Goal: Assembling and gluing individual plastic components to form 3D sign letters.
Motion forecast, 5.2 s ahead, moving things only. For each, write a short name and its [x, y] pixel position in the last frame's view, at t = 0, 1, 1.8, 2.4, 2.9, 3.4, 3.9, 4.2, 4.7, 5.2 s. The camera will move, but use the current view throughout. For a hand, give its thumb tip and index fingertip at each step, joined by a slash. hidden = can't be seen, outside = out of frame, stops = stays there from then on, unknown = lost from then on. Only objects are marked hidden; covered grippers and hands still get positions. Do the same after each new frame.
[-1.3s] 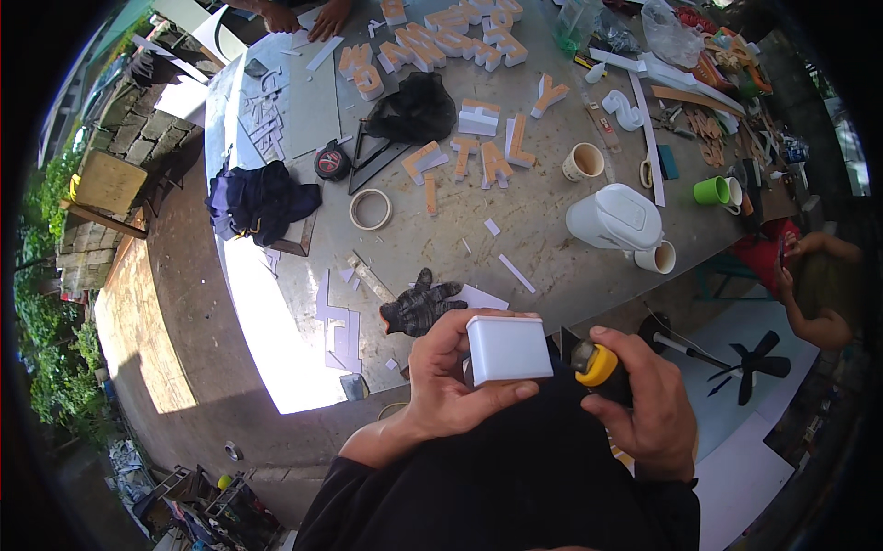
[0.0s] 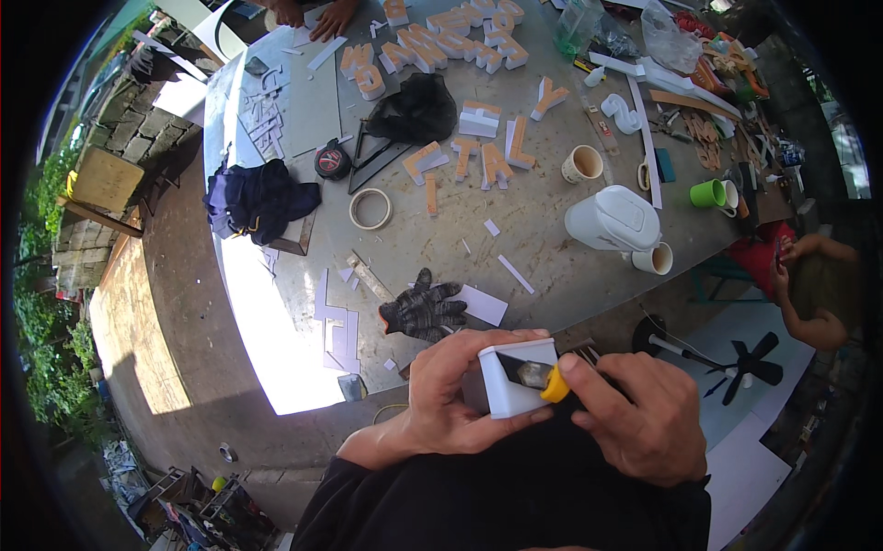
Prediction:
white plastic 3D letter: [516, 377] [498, 337] [494, 375] [500, 376] [505, 359] [500, 361] [507, 366] [522, 391] [527, 423] [527, 420]
yellow and black utility knife: [557, 382] [674, 339] [606, 355] [595, 377] [595, 356] [559, 369] [560, 368] [589, 324] [580, 351] [572, 359]
left hand: [542, 412]/[523, 336] [518, 377]/[501, 301] [492, 436]/[513, 338] [505, 442]/[514, 339] [535, 406]/[511, 321] [538, 384]/[500, 316] [541, 389]/[511, 320] [515, 451]/[548, 363] [503, 474]/[559, 384] [505, 471]/[550, 388]
right hand: [578, 420]/[570, 365] [669, 391]/[650, 325] [592, 393]/[593, 317] [572, 409]/[578, 344] [575, 386]/[588, 313] [546, 396]/[541, 340] [549, 392]/[552, 331] [598, 319]/[579, 311] [548, 368]/[581, 347] [536, 384]/[577, 361]

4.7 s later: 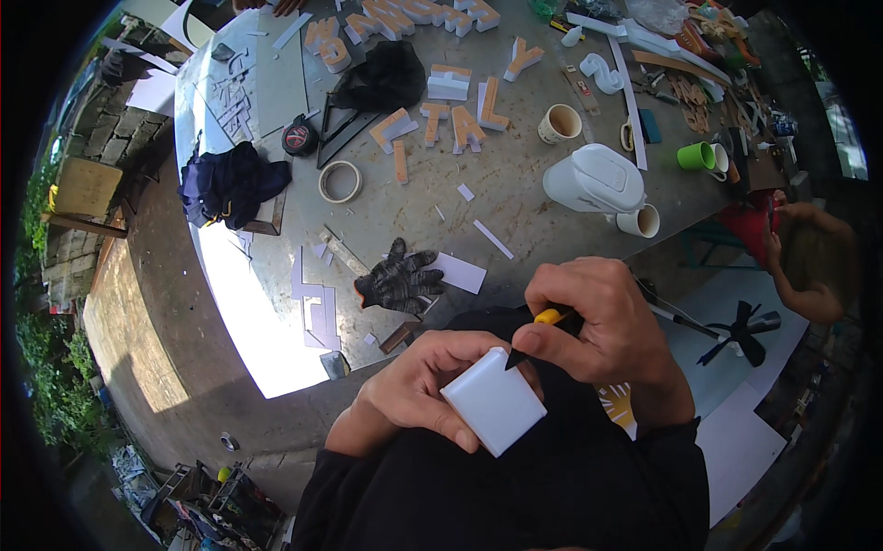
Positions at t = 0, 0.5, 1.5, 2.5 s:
white plastic 3D letter: [493, 402] [497, 397] [499, 409] [496, 350]
yellow and black utility knife: [549, 321] [544, 330] [548, 349] [569, 354]
left hand: [468, 458]/[529, 358] [473, 453]/[522, 361] [476, 462]/[528, 376] [514, 392]/[506, 321]
right hand: [511, 342]/[553, 317] [501, 359]/[551, 331] [504, 377]/[553, 351] [511, 421]/[527, 320]

